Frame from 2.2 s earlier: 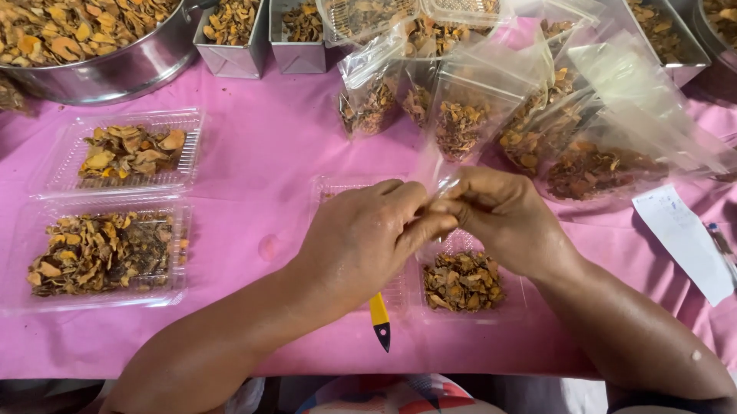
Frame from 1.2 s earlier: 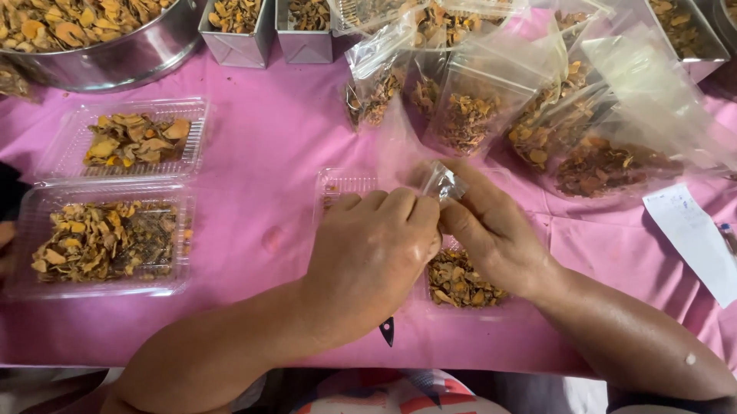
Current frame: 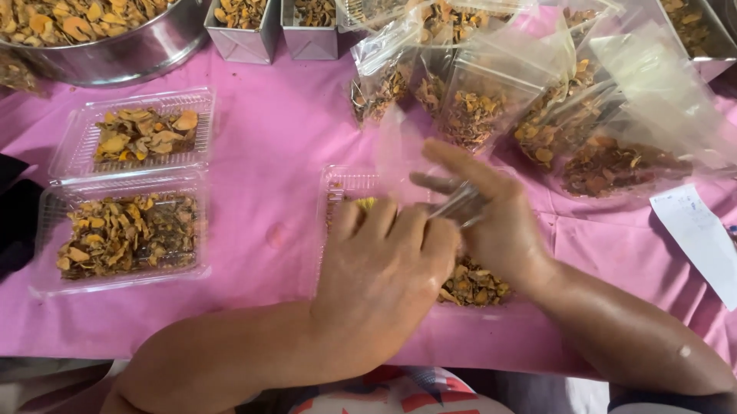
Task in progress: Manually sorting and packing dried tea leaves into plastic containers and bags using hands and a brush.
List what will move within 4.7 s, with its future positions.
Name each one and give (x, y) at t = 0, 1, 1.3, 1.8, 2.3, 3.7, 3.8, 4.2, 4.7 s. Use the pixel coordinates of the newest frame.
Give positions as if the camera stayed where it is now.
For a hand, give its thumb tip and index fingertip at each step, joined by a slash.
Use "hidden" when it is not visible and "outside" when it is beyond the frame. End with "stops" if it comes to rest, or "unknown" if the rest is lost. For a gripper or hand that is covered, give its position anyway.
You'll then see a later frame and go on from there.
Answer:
clear plastic zip bag: (415, 170) (417, 205) (415, 206) (410, 209) (392, 203) (365, 203) (366, 203) (371, 201) (363, 192)
left hand: (431, 224)/(430, 237) (434, 265)/(450, 141) (426, 256)/(447, 145) (450, 282)/(443, 150) (410, 230)/(440, 151) (376, 217)/(412, 155) (372, 229)/(413, 158) (370, 229)/(417, 158) (369, 225)/(414, 148)
right hand: (435, 206)/(433, 146) (433, 201)/(413, 192) (420, 230)/(428, 224) (440, 199)/(419, 212) (431, 201)/(406, 211) (423, 179)/(417, 185) (421, 184)/(417, 189) (426, 175)/(428, 195) (438, 192)/(427, 173)

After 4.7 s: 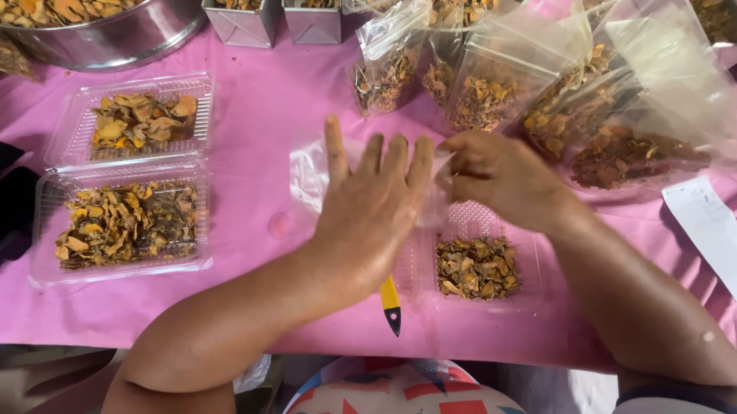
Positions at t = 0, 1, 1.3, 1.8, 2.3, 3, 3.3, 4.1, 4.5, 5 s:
clear plastic zip bag: (368, 181) (388, 169) (388, 171) (392, 174) (428, 170) (392, 161) (381, 166) (407, 183) (434, 168) (413, 130)
left hand: (374, 215)/(422, 135) (413, 218)/(426, 119) (413, 223)/(430, 124) (415, 221)/(431, 130) (450, 223)/(451, 111) (409, 212)/(436, 120) (389, 192)/(427, 132) (419, 236)/(449, 148) (453, 218)/(464, 135) (433, 195)/(457, 74)
right hand: (446, 182)/(435, 162) (469, 282)/(446, 262) (462, 269)/(445, 255) (497, 203)/(485, 177) (473, 174)/(465, 144) (472, 273)/(443, 249) (468, 268)/(441, 245) (474, 198)/(470, 173) (462, 177)/(459, 165) (473, 220)/(465, 181)

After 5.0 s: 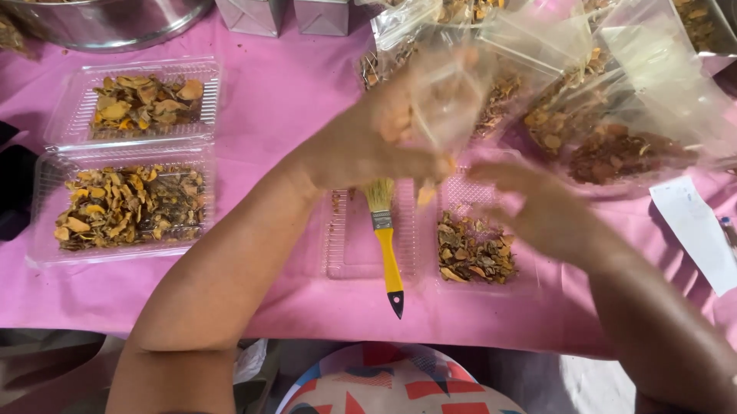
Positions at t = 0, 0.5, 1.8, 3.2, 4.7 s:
clear plastic zip bag: (438, 113) (406, 150) (449, 154) (426, 166) (421, 141)
left hand: (456, 174)/(480, 62) (420, 196)/(452, 112) (470, 207)/(473, 104) (423, 214)/(452, 130) (419, 194)/(448, 98)
right hand: (479, 209)/(472, 172) (464, 252)/(437, 220) (493, 155)/(484, 127) (489, 218)/(479, 205) (462, 258)/(435, 242)

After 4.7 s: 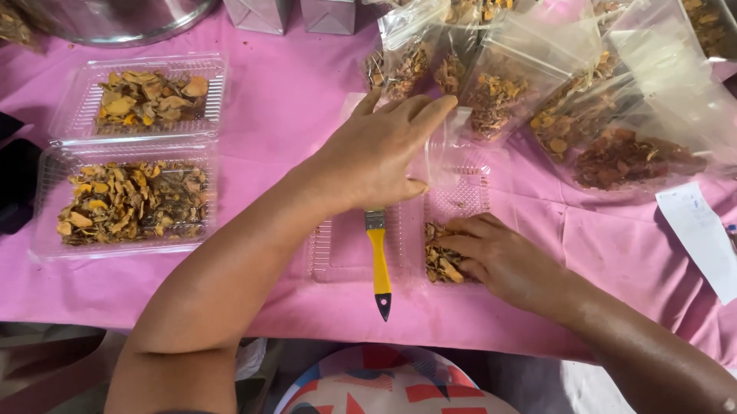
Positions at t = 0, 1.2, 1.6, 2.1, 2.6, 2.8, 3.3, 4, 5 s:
clear plastic zip bag: (424, 143) (451, 156) (452, 121) (446, 115) (432, 144) (433, 145) (432, 158) (456, 145) (430, 124)
left hand: (421, 196)/(453, 99) (459, 208)/(475, 110) (464, 178)/(475, 62) (462, 179)/(466, 51) (430, 201)/(457, 97) (426, 201)/(458, 102) (426, 206)/(458, 114) (464, 195)/(471, 87) (426, 178)/(446, 75)
right hand: (463, 261)/(437, 244) (504, 148)/(494, 142) (460, 262)/(441, 218) (457, 256)/(444, 226) (460, 272)/(435, 249) (457, 263)/(441, 263) (491, 194)/(485, 181) (531, 131)/(511, 140) (445, 224)/(431, 217)

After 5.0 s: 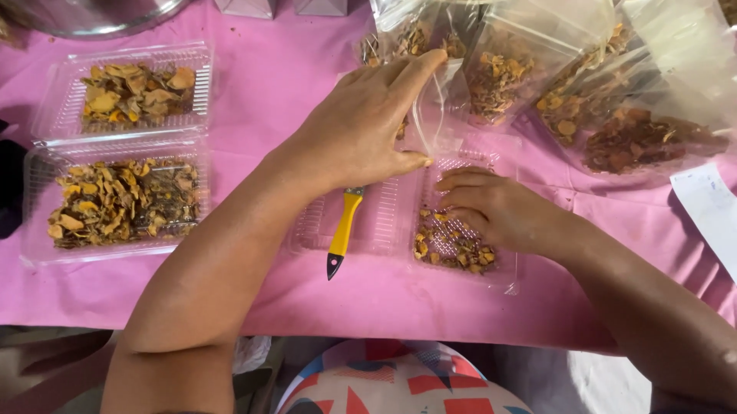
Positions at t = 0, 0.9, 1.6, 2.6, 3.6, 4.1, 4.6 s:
clear plastic zip bag: (428, 109) (423, 119) (423, 128) (433, 130) (418, 87) (437, 96) (439, 97)
small pile of dried tea leaves: (454, 245) (454, 245) (454, 245) (454, 245) (423, 126) (418, 113) (416, 115)
left hand: (425, 168)/(443, 54) (423, 173)/(449, 71) (417, 182)/(448, 85) (424, 185)/(454, 82) (423, 107)/(445, 23) (457, 150)/(457, 33) (460, 161)/(452, 32)
right hand: (447, 214)/(432, 207) (417, 259)/(415, 251) (454, 255)/(423, 240) (464, 249)/(452, 245) (585, 134)/(540, 89) (451, 262)/(439, 253) (468, 270)/(420, 266)

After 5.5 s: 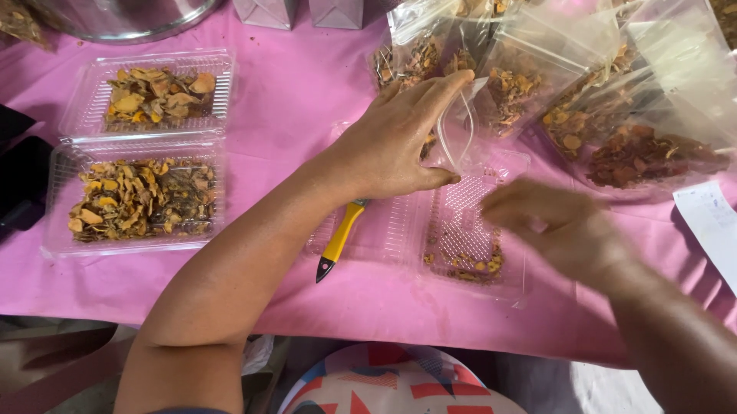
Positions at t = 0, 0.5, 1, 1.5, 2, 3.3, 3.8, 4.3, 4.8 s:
clear plastic zip bag: (455, 129) (460, 142) (460, 135) (459, 131) (459, 132) (462, 139) (461, 137) (463, 147) (461, 144)
small pile of dried tea leaves: (430, 143) (440, 154) (440, 148) (439, 147) (440, 148) (443, 153) stops
left hand: (456, 188)/(469, 72) (473, 194)/(482, 86) (475, 194)/(477, 77) (473, 193)/(477, 72) (472, 194)/(481, 77) (477, 200)/(485, 83) (475, 198)/(481, 80) (474, 201)/(486, 90) (475, 199)/(486, 85)
right hand: (498, 217)/(488, 217) (507, 123)/(485, 127) (500, 273)/(487, 222) (515, 259)/(492, 260) (517, 270)/(502, 276) (492, 277)/(463, 257) (481, 281)/(468, 280) (506, 145)/(508, 141) (553, 109)/(549, 114)

